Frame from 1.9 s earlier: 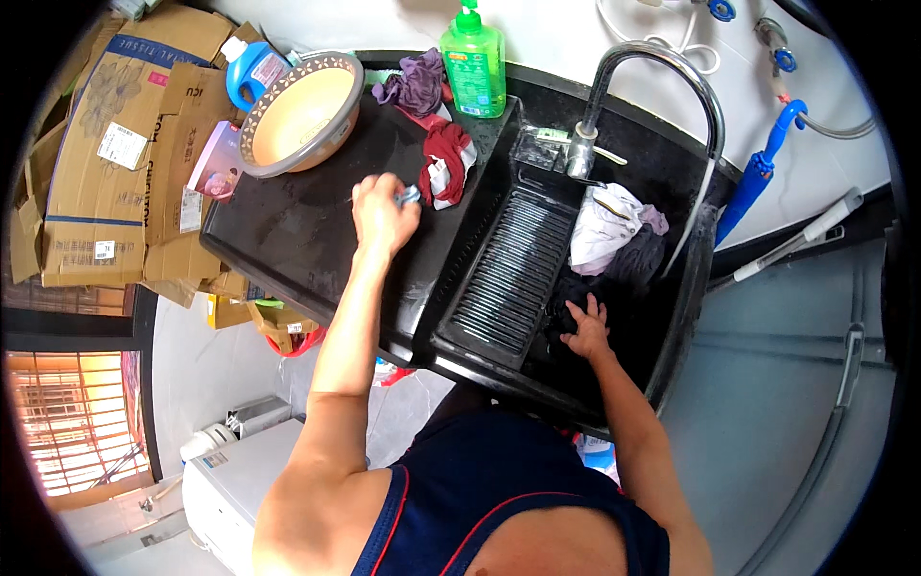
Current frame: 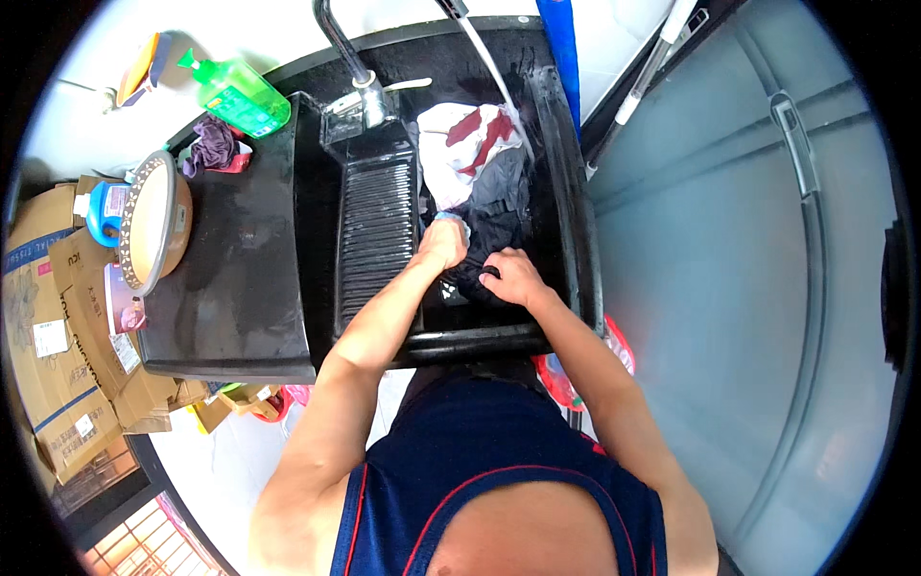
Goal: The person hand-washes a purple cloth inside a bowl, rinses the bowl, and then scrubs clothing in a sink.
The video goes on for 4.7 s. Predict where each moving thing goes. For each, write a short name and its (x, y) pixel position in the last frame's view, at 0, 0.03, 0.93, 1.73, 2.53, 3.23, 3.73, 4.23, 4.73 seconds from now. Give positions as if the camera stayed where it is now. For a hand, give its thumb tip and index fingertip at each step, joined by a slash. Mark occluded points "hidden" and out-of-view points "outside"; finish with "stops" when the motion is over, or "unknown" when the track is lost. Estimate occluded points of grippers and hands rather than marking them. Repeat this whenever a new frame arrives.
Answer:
light blue cloth: (450, 223) (451, 222) (474, 189) (466, 214) stops
black garment: (484, 256) (484, 255) (473, 262) (465, 260) (468, 267) (472, 273) (488, 261) (481, 280) (481, 280)
left hand: (456, 241)/(456, 240) (457, 235)/(456, 233) (458, 193)/(448, 186) (223, 290)/(195, 309) (333, 258)/(313, 217) (461, 250)/(467, 219) (486, 268)/(487, 234) (485, 233)/(479, 232) (480, 236)/(477, 238)
right hand: (482, 277)/(488, 266) (483, 278)/(488, 266) (490, 274)/(495, 262) (493, 269)/(498, 255) (495, 266)/(502, 257) (464, 272)/(465, 257) (504, 280)/(509, 249) (500, 207)/(505, 212) (544, 148)/(543, 155)

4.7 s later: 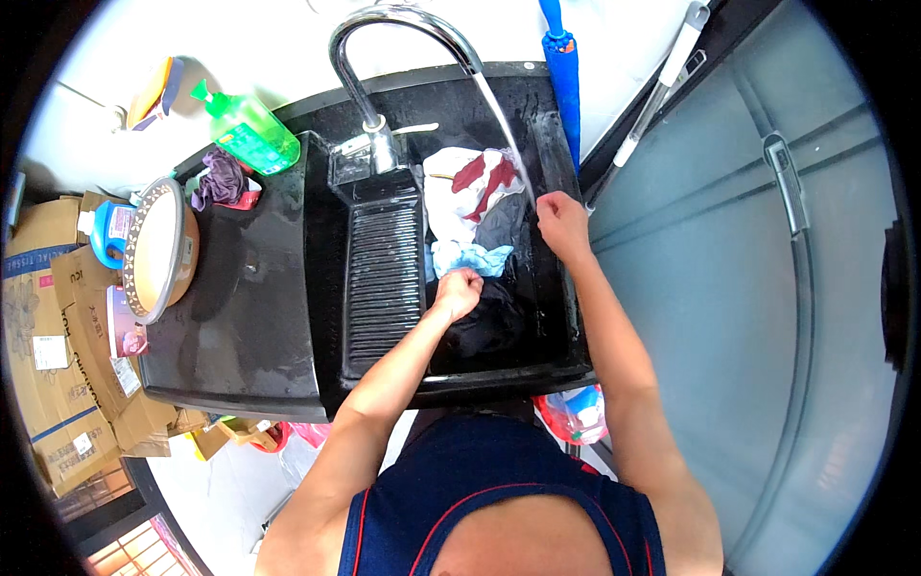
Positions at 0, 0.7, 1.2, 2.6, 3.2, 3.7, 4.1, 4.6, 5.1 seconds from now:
light blue cloth: (469, 259) (465, 260) (447, 259) (447, 259) (447, 259) (447, 259) (447, 259) (447, 259) (459, 253)
chrome gooseneck faucet spout: (393, 14) (401, 15) (450, 65) stops
left hand: (482, 277)/(479, 279) (475, 266)/(480, 284) (473, 233)/(503, 244) (468, 220)/(500, 217) (461, 234)/(499, 236) (488, 248)/(513, 248) (512, 223)/(516, 223) (472, 229)/(504, 229) (455, 266)/(456, 262)
right hand: (546, 193)/(545, 199) (496, 22)/(471, 31) (541, 192)/(527, 206) (465, 275)/(456, 252) (477, 279)/(482, 251) (494, 249)/(496, 240) (536, 205)/(527, 205) (454, 268)/(459, 246) (476, 259)/(486, 245)

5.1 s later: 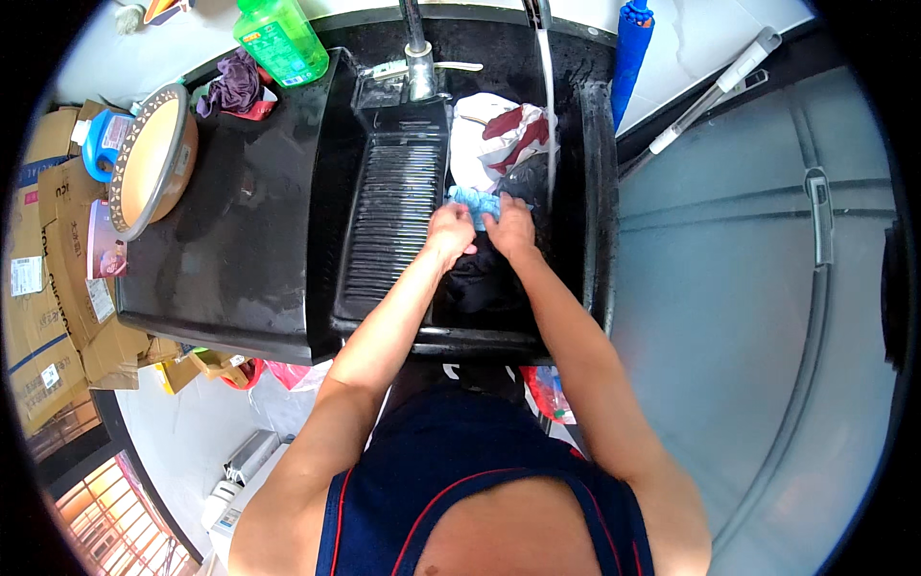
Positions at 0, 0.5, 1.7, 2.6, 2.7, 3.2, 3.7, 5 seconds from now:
light blue cloth: (476, 204) (497, 218) (489, 233) (485, 234) (480, 233) (483, 213) (484, 218) (495, 206)
left hand: (471, 217)/(472, 213) (482, 175)/(513, 191) (473, 184)/(485, 194) (455, 183)/(484, 199) (456, 188)/(469, 203) (479, 206)/(495, 210) (459, 183)/(482, 194) (412, 185)/(417, 171)
right hand: (492, 214)/(504, 203) (490, 245)/(496, 240) (513, 185)/(512, 195) (507, 218)/(494, 215) (511, 206)/(505, 201) (455, 221)/(463, 224) (434, 240)/(440, 239) (576, 207)/(572, 205)

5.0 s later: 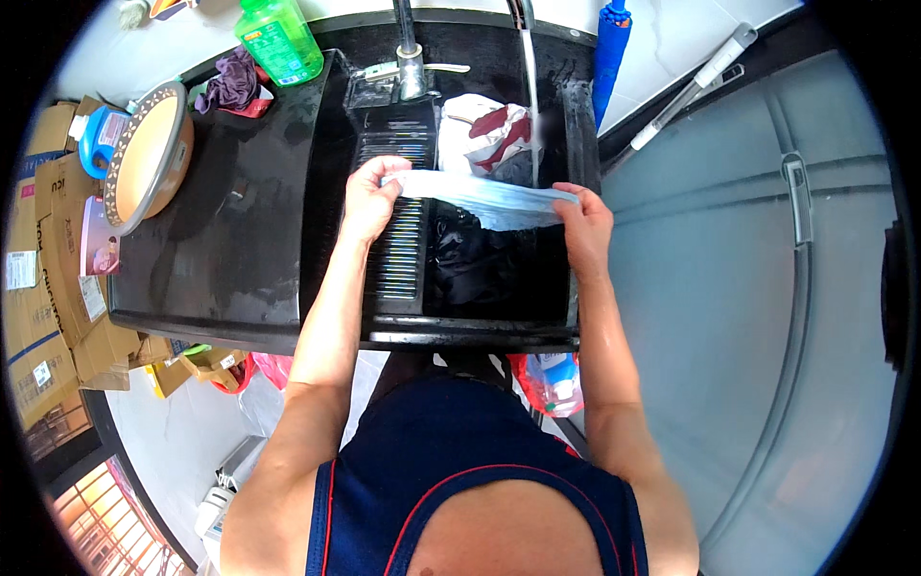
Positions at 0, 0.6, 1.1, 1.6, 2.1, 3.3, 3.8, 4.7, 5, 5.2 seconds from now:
light blue cloth: (482, 199) (486, 224) (456, 204) (464, 213) (453, 208) (463, 222) (483, 212) (475, 235) (456, 216) (453, 259)
left hand: (402, 180)/(407, 166) (465, 193)/(487, 208) (452, 183)/(469, 191) (453, 192)/(456, 189) (452, 191)/(462, 177) (448, 198)/(467, 189) (435, 195)/(445, 192) (474, 206)/(488, 210) (433, 186)/(458, 205) (443, 196)/(463, 209)
right hand: (559, 198)/(555, 196) (444, 237)/(454, 238) (465, 216)/(467, 213) (503, 184)/(506, 194) (486, 213)/(496, 201) (481, 199)/(464, 199) (528, 198)/(519, 196) (484, 180)/(486, 190) (426, 242)/(438, 224) (441, 199)/(450, 209)

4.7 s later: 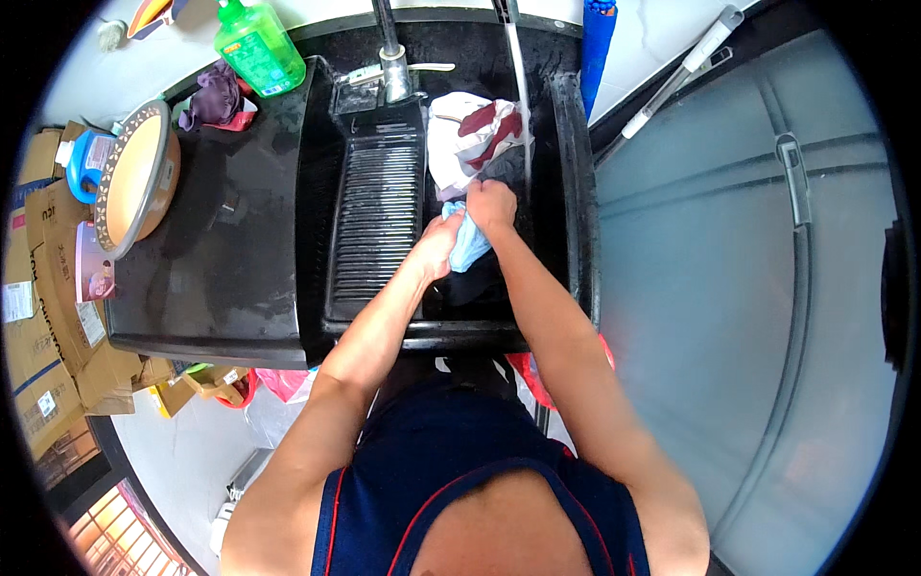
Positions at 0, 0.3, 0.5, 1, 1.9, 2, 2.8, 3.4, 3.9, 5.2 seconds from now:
light blue cloth: (466, 238) (445, 220) (446, 263) (456, 223) (463, 218) (467, 220) (459, 245) (456, 226) (467, 230) (464, 235)
left hand: (463, 208)/(478, 211) (420, 191)/(447, 208) (431, 200)/(452, 211) (442, 200)/(453, 189) (436, 205)/(457, 216) (432, 211)/(449, 221) (456, 217)/(469, 226) (433, 199)/(457, 202) (439, 197)/(461, 199) (444, 200)/(459, 203)
right hand: (471, 181)/(474, 191) (417, 249)/(428, 230) (429, 203)/(439, 213) (482, 202)/(473, 197) (421, 239)/(432, 240) (425, 230)/(435, 234) (463, 182)/(472, 192) (449, 274)/(444, 264) (481, 211)/(486, 209) (473, 183)/(482, 196)

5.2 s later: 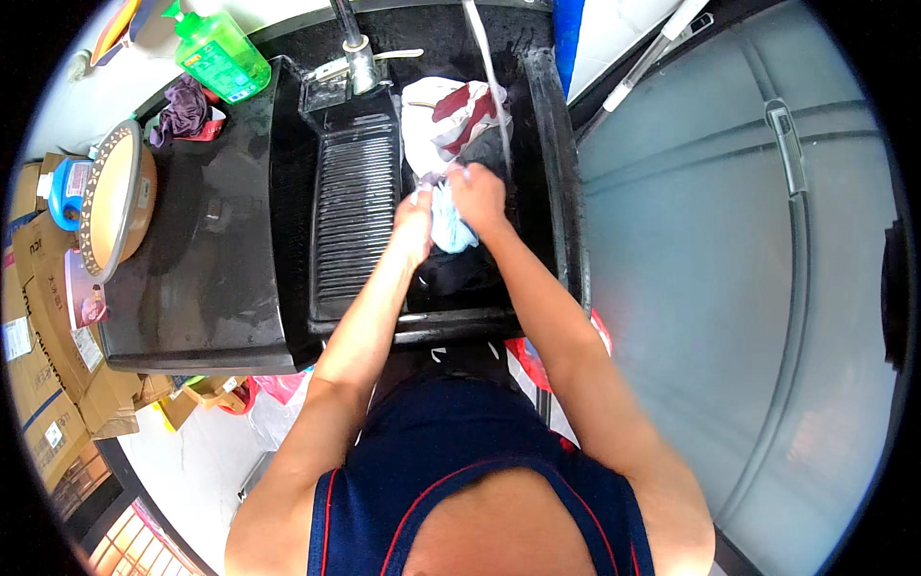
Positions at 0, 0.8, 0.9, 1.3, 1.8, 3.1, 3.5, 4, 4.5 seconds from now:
light blue cloth: (450, 220) (443, 189) (445, 185) (439, 210) (464, 204) (458, 206) (448, 248) (441, 207) (436, 219)
left hand: (428, 185)/(443, 188) (401, 184)/(396, 175) (395, 178)/(387, 177) (420, 195)/(447, 195) (429, 202)/(440, 198) (447, 202)/(458, 219) (448, 199)/(466, 206) (427, 197)/(437, 215) (432, 199)/(437, 220)
right hand: (456, 167)/(467, 179) (498, 179)/(491, 180) (502, 179)/(500, 177) (450, 222)/(446, 209) (511, 196)/(517, 201) (482, 192)/(500, 173) (435, 197)/(447, 198) (420, 222)/(433, 223) (408, 255)/(429, 236)

